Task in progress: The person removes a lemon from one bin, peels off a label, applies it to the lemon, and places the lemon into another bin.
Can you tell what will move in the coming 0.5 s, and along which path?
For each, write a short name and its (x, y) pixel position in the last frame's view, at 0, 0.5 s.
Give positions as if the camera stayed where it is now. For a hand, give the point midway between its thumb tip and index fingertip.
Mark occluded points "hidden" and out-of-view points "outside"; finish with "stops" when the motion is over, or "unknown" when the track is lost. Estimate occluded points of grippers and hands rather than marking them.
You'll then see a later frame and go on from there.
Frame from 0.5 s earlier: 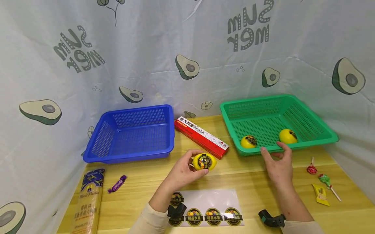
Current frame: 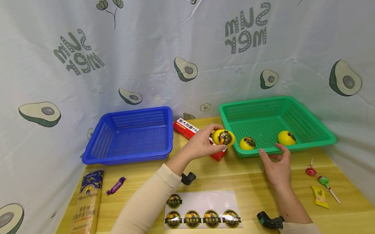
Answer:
yellow lemon with sticker: (223, 138) (243, 126)
left hand: (232, 139) (251, 127)

